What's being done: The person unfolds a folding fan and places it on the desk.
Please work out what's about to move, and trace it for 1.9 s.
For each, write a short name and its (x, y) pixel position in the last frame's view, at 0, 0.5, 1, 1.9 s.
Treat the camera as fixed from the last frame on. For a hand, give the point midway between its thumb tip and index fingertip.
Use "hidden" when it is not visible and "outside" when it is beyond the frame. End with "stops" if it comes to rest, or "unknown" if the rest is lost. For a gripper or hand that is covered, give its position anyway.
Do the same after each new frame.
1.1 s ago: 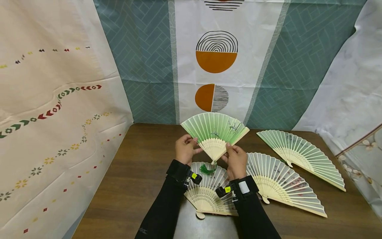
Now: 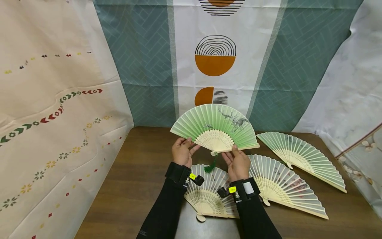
green folding fan with tassel: (215, 127) (214, 125) (193, 127) (162, 144)
left hand: (189, 138) (186, 139) (164, 146) (136, 159)
right hand: (231, 145) (234, 144) (213, 145) (184, 148)

